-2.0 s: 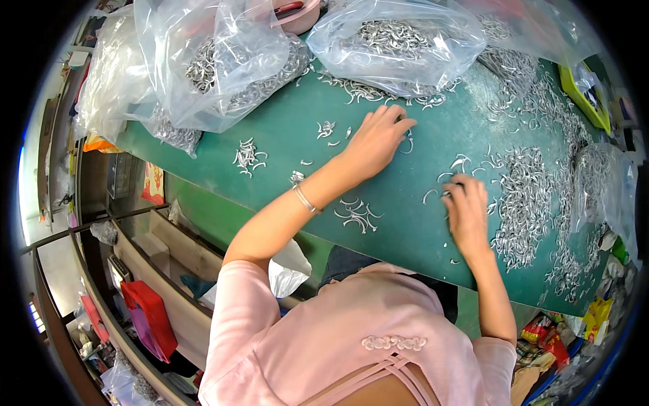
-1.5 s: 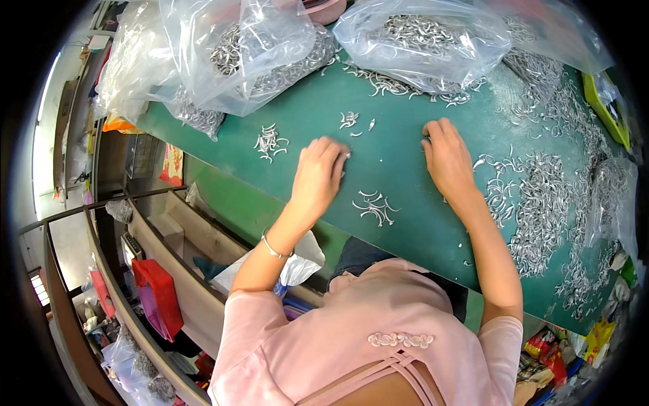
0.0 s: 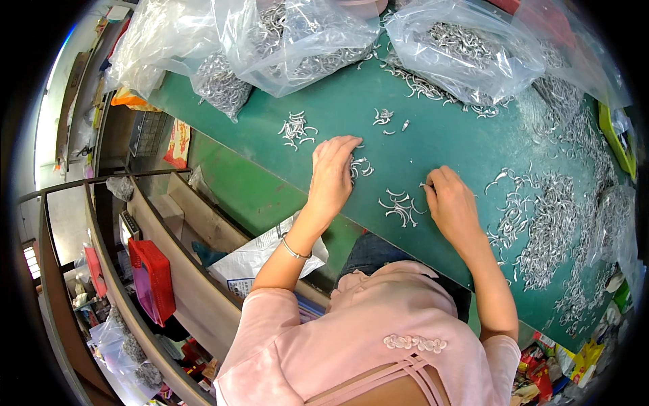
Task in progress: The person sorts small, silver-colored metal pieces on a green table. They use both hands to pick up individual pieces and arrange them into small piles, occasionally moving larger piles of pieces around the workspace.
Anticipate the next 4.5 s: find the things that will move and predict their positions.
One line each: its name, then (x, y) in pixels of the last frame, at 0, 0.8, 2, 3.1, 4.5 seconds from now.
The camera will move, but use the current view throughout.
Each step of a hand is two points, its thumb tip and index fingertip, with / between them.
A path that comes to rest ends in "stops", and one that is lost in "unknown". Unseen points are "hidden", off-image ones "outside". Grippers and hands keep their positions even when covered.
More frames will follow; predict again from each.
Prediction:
thin curved silver metal piece: (423, 185) (424, 200) hidden hidden hidden
left hand: (347, 156)/(359, 143) (362, 169)/(364, 158) (466, 201)/(473, 192) (339, 94)/(340, 84) (375, 130)/(378, 118)
right hand: (426, 190)/(432, 186) (430, 210)/(431, 200) (500, 203)/(502, 197) (506, 181)/(513, 166) (497, 239)/(499, 231)

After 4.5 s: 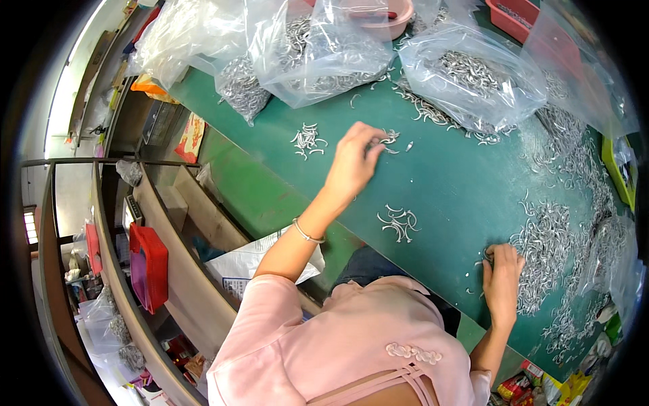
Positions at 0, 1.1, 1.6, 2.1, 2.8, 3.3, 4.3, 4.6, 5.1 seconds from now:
left hand: (381, 148)/(384, 137) (398, 207)/(407, 198) (418, 220)/(433, 213) (469, 249)/(480, 243) (448, 248)/(456, 241) (395, 186)/(406, 175) (448, 253)/(455, 246) (462, 249)/(468, 244) (457, 268)/(468, 261)
right hand: (488, 262)/(491, 255) (428, 232)/(427, 214) (484, 281)/(508, 261) (487, 275)/(499, 272) (476, 254)/(478, 250) (460, 222)/(460, 207) (490, 279)/(497, 271) (474, 279)/(478, 272) (476, 274)/(485, 268)

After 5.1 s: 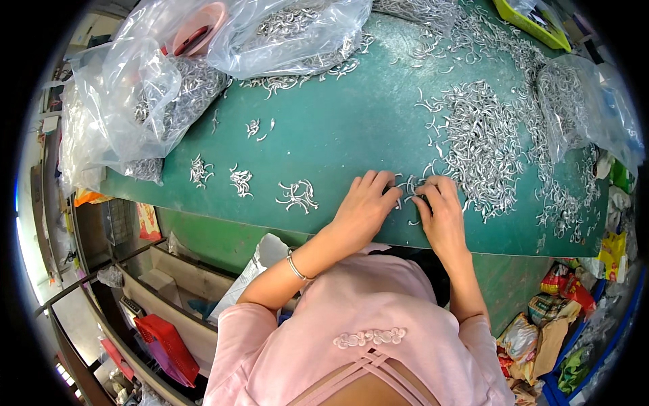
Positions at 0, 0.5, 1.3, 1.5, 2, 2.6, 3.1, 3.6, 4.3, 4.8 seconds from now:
small bunch of curved silver metal pieces: (410, 187) (378, 176) (376, 179) (379, 179) (383, 177) (382, 180) (369, 177) (331, 183) (315, 192) (315, 192)
thick teardrop-shaped silver metal piece: hidden (386, 203) (385, 207) (385, 207) (385, 207) (385, 207) (385, 207) (387, 207) (389, 206) (120, 146)
left hand: (391, 206)/(396, 194) (375, 210)/(376, 199) (364, 187)/(364, 179) (353, 184)/(351, 178) (354, 180)/(358, 164) (369, 193)/(372, 167) (337, 189)/(340, 168) (285, 204)/(285, 185) (386, 211)/(387, 201) (125, 146)/(123, 141)
right hand: (416, 201)/(420, 191) (399, 186)/(396, 169) (394, 182)/(395, 171) (405, 173)/(408, 170) (421, 182)/(423, 171) (403, 190)/(401, 169) (389, 183)/(383, 162) (344, 190)/(340, 174) (419, 188)/(427, 160) (437, 171)/(448, 147)

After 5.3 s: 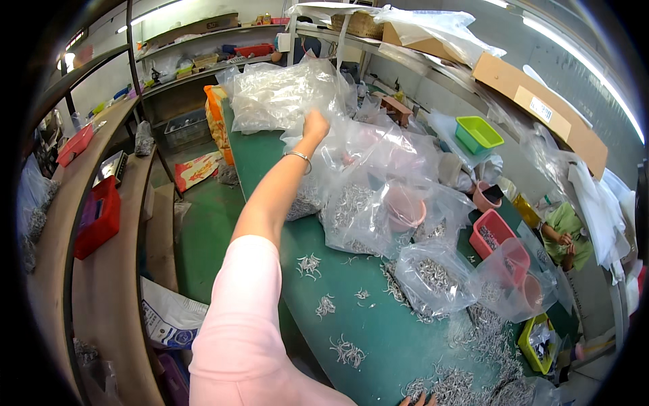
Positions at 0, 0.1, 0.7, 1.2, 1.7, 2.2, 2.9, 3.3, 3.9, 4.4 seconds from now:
large heap of curved silver metal pieces: (451, 389) (451, 389) (451, 389) (461, 396) stops
left hand: (325, 123)/(323, 122) (325, 126)/(325, 126) (362, 323)/(381, 310) (400, 390)/(425, 387) (418, 385)/(443, 376) (418, 383)/(436, 383) (414, 382)/(432, 382) (415, 384)/(432, 383) (418, 389)/(434, 385) (413, 397)/(433, 388)
right hand: (410, 396)/(427, 392) (410, 395)/(427, 393) (383, 403)/(408, 393) (429, 399)/(444, 390) (432, 386)/(453, 378) (411, 405)/(428, 397) outside outside outside outside

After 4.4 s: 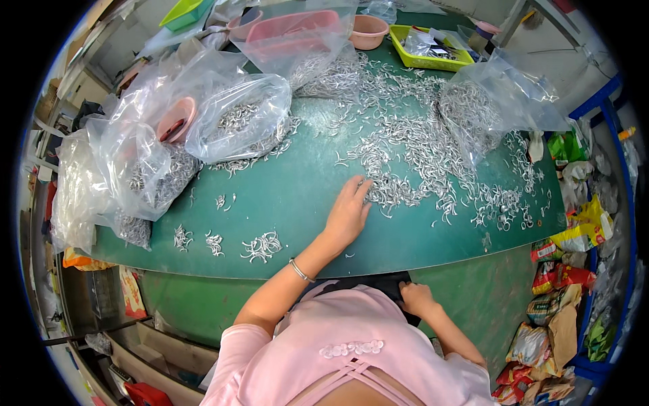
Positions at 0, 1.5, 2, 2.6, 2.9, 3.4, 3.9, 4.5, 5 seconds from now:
large heap of curved silver metal pieces: (411, 157) (391, 157) stops
left hand: (369, 206)/(370, 181) (341, 205)/(343, 184) (334, 215)/(332, 213) (323, 224)/(320, 226) (328, 230)/(325, 230) (339, 238)/(339, 229) (348, 245)/(351, 230) (345, 210)/(347, 200) (353, 182)/(355, 164)
right hand: (402, 297)/(404, 289) (371, 213)/(371, 191) (365, 218)/(365, 206) (368, 218)/(367, 212) (390, 209)/(394, 208) (370, 222)/(369, 211) (361, 207)/(360, 190) (393, 182)/(394, 168) (414, 191)/(414, 180)

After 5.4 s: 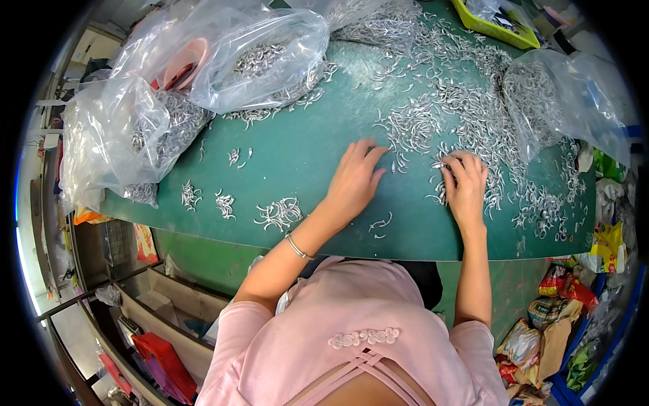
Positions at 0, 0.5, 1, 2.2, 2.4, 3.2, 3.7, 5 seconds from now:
large heap of curved silver metal pieces: (451, 130) (458, 131) (466, 141) stops
left hand: (383, 172)/(386, 151) (388, 171)/(387, 165) (362, 180)/(363, 175) (379, 218)/(387, 205) (376, 218)/(385, 205) (358, 154)/(355, 132) (372, 163)/(373, 145) (358, 153)/(359, 131)
right hand: (445, 169)/(447, 159) (422, 149)/(430, 122) (442, 167)/(443, 156) (389, 136)/(392, 117) (403, 166)/(401, 151) (406, 166)/(411, 161) (422, 124)/(428, 103) (398, 179)/(398, 154)

